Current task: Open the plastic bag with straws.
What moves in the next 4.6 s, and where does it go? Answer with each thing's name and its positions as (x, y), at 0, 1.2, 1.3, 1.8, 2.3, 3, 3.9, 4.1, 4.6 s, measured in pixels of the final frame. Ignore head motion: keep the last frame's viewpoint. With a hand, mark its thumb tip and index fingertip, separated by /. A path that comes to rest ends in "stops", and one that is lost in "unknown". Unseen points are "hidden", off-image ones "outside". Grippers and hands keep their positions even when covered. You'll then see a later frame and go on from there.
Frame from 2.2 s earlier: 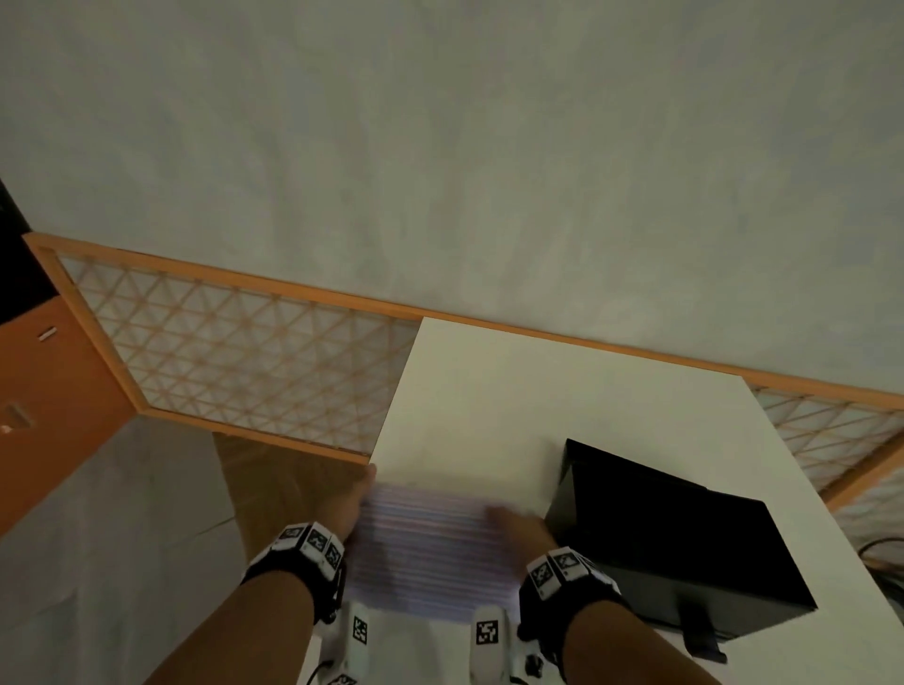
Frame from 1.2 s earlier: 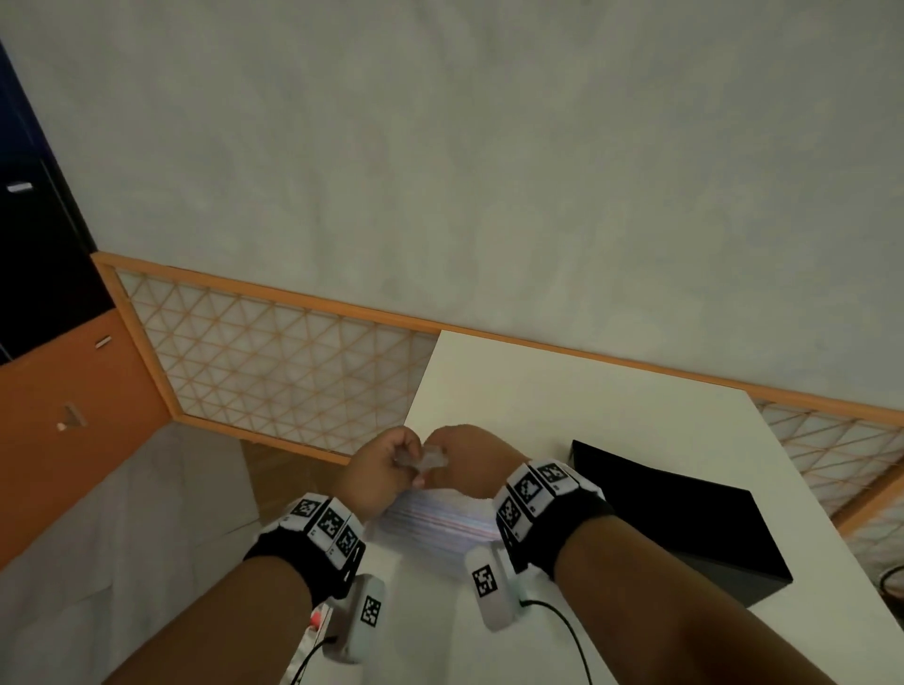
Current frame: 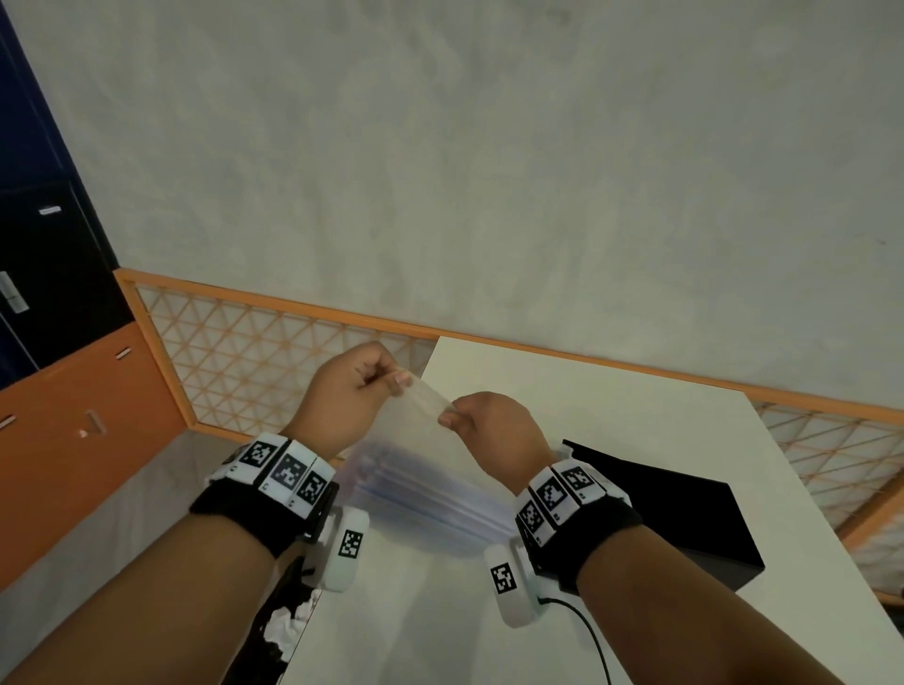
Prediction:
clear plastic bag: (424, 473) (449, 482) (442, 479) (405, 493) (423, 511) (428, 524) (417, 458) (418, 454) (427, 451)
bundle of pink and blue straws: (424, 501) (435, 510) (421, 505) (400, 525) (418, 525) (428, 526) (417, 477) (418, 463) (427, 458)
left hand: (404, 373)/(396, 383) (392, 391)/(388, 398) (409, 390)/(405, 394) (394, 392)/(373, 401) (386, 412)/(379, 414) (409, 431)/(392, 459) (359, 431)/(347, 443) (340, 416)/(342, 442) (354, 450)/(353, 429)
right hand: (441, 409)/(471, 437) (522, 467)/(526, 436) (475, 429)/(476, 400) (412, 416)/(420, 431) (442, 425)/(440, 419) (439, 447)/(449, 447) (498, 431)/(500, 422) (500, 447)/(516, 432) (503, 455)/(508, 442)

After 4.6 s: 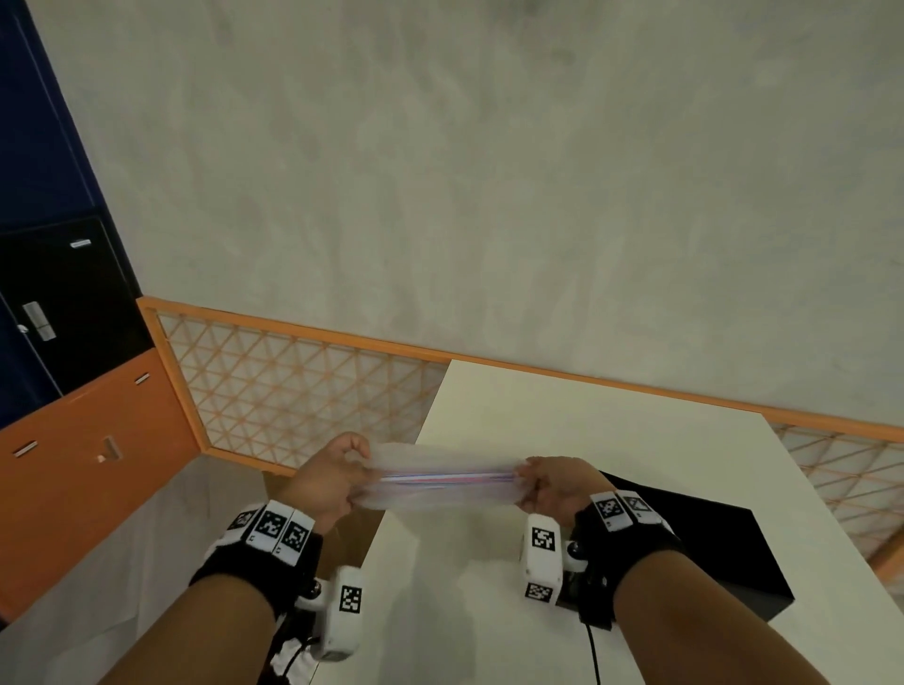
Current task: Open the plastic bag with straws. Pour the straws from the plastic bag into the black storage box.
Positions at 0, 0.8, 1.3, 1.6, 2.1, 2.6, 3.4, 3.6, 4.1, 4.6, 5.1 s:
clear plastic bag: (444, 476) (516, 429) (681, 443) (707, 467) (705, 478) (692, 477) (689, 477) (689, 477) (695, 469) (696, 463) (696, 471)
bundle of pink and blue straws: (444, 483) (516, 425) (683, 421) (708, 450) (705, 462) (694, 466) (689, 473) (689, 475) (696, 472) (698, 471) (697, 480)
left hand: (371, 475)/(370, 454) (449, 372)/(455, 384) (621, 446)/(610, 440) (644, 485)/(641, 459) (659, 479)/(633, 464) (639, 476)/(623, 455) (616, 478)/(612, 464) (618, 483)/(611, 465) (634, 480)/(634, 460) (637, 474)/(635, 448) (644, 463)/(639, 442)
right hand: (519, 481)/(524, 467) (568, 424)/(558, 451) (761, 452)/(742, 439) (784, 487)/(787, 453) (771, 488)/(772, 462) (763, 489)/(778, 472) (763, 483)/(782, 482) (762, 481)/(777, 473) (773, 477)/(785, 464) (765, 463)/(778, 451) (769, 459)/(781, 462)

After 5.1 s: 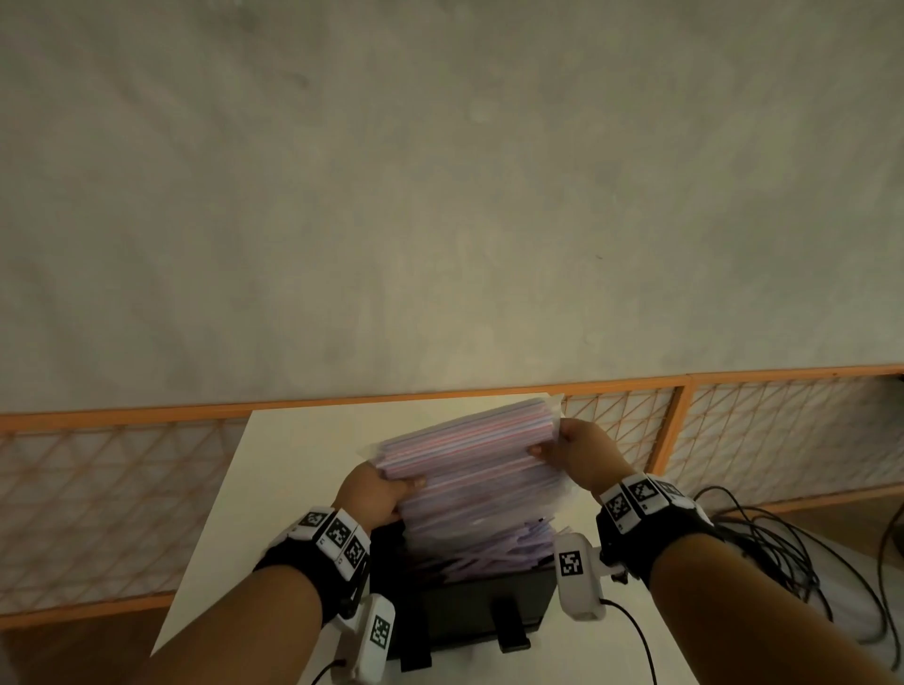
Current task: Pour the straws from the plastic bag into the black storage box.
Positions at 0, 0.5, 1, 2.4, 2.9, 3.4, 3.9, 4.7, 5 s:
clear plastic bag: (475, 475) (472, 477) (468, 480) (472, 472) (473, 470) (470, 472) (459, 469) (459, 465) (457, 459)
bundle of pink and blue straws: (476, 483) (472, 484) (470, 487) (473, 489) (473, 490) (473, 495) (467, 498) stops
left hand: (429, 482)/(422, 463) (418, 493)/(410, 473) (411, 492)/(402, 468) (431, 486)/(409, 456) (415, 490)/(417, 471) (418, 517)/(417, 479) (410, 517)/(399, 500) (399, 505)/(396, 482) (403, 506)/(394, 485)
right hand: (526, 446)/(537, 444) (530, 449)/(538, 457) (530, 446)/(545, 457) (525, 430)/(531, 427) (515, 429)/(533, 427) (532, 472)/(542, 456) (517, 459)/(534, 458) (525, 469)/(542, 474) (525, 458)/(539, 463)

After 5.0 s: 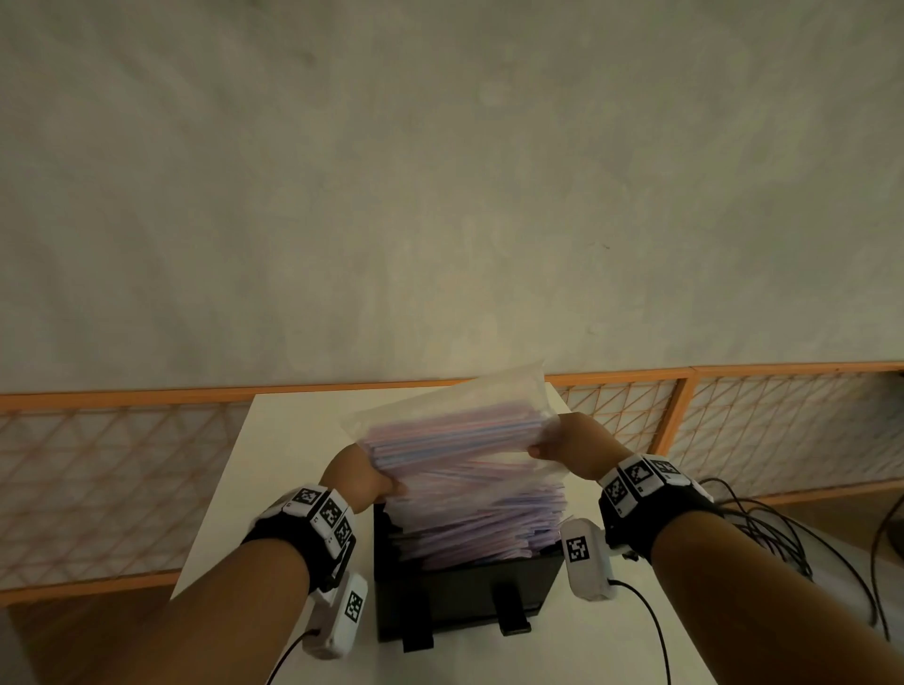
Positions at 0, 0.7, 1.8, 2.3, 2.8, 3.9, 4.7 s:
bundle of pink and blue straws: (470, 486) (469, 486) (474, 494) (471, 502) (469, 512) stops
left hand: (408, 493)/(399, 471) (395, 485)/(390, 478) (406, 437)/(405, 438) (393, 452)/(394, 451) (393, 416)/(394, 415) (397, 451)/(401, 453) (394, 473)/(400, 480)
right hand: (530, 448)/(544, 453) (527, 443)/(538, 443) (512, 419)/(517, 417) (513, 411)/(526, 419) (514, 401)/(549, 431) (518, 408)/(538, 411) (517, 468)/(524, 443)

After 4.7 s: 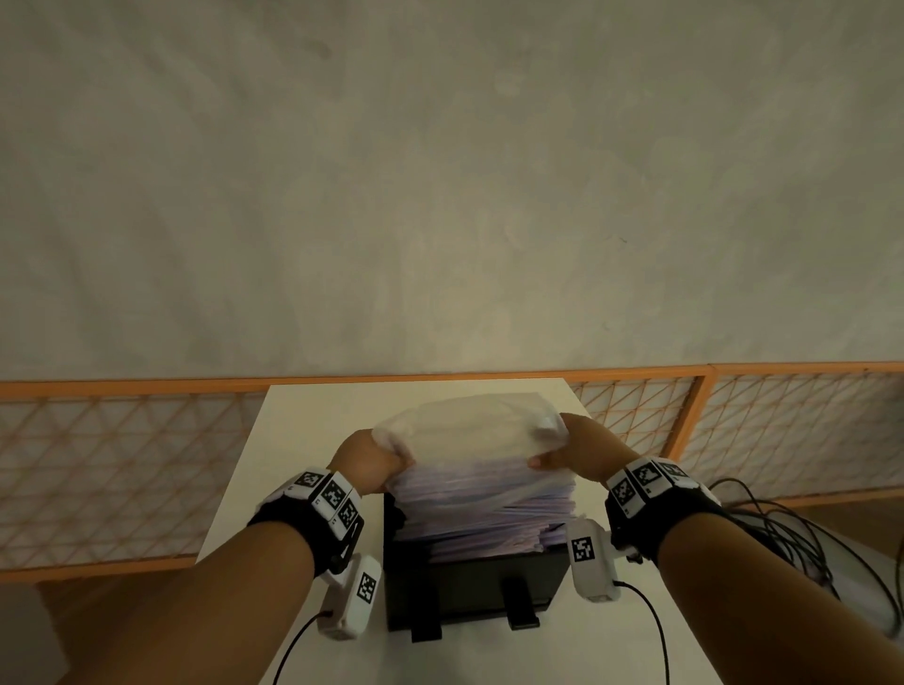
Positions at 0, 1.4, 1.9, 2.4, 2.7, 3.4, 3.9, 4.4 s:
clear plastic bag: (476, 455) (476, 457) (473, 449) (471, 449) (471, 444) (472, 440) (349, 416) (326, 573)
left hand: (404, 465)/(410, 472) (397, 495)/(396, 499) (407, 489)/(400, 468) (389, 493)/(389, 484) (400, 487)/(396, 473) (400, 477)/(393, 461) (272, 455)/(279, 445) (268, 612)/(256, 623)
right hand: (528, 463)/(535, 438) (510, 471)/(529, 458) (523, 450)/(537, 466) (525, 447)/(541, 457) (526, 446)/(546, 458) (527, 434)/(548, 448) (475, 380)/(482, 386) (432, 547)/(426, 534)

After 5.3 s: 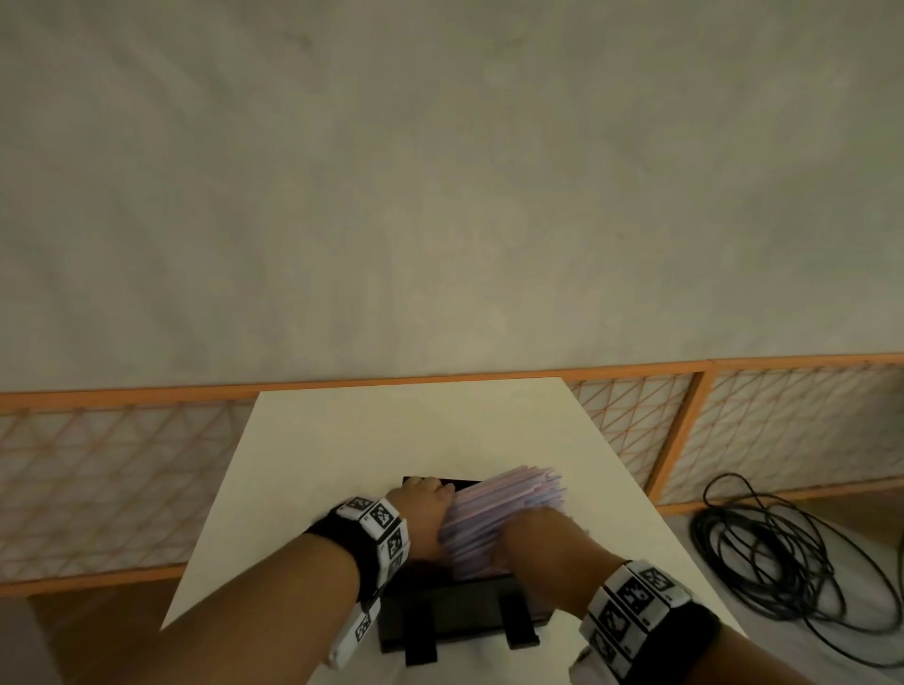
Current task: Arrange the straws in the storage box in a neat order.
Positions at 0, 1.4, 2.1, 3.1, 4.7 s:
bundle of pink and blue straws: (497, 514) (515, 561) (497, 555) (492, 532) (515, 513)
single pale straw: hidden (435, 519) (440, 533) (458, 494) hidden
left hand: (453, 556)/(450, 485) (446, 559)/(445, 573) (457, 592)/(449, 566) (461, 565)/(443, 502) (436, 553)/(436, 531)
right hand: (524, 570)/(515, 567) (420, 434)/(417, 432) (464, 536)/(462, 518) (474, 489)/(476, 481) (488, 586)/(481, 576)

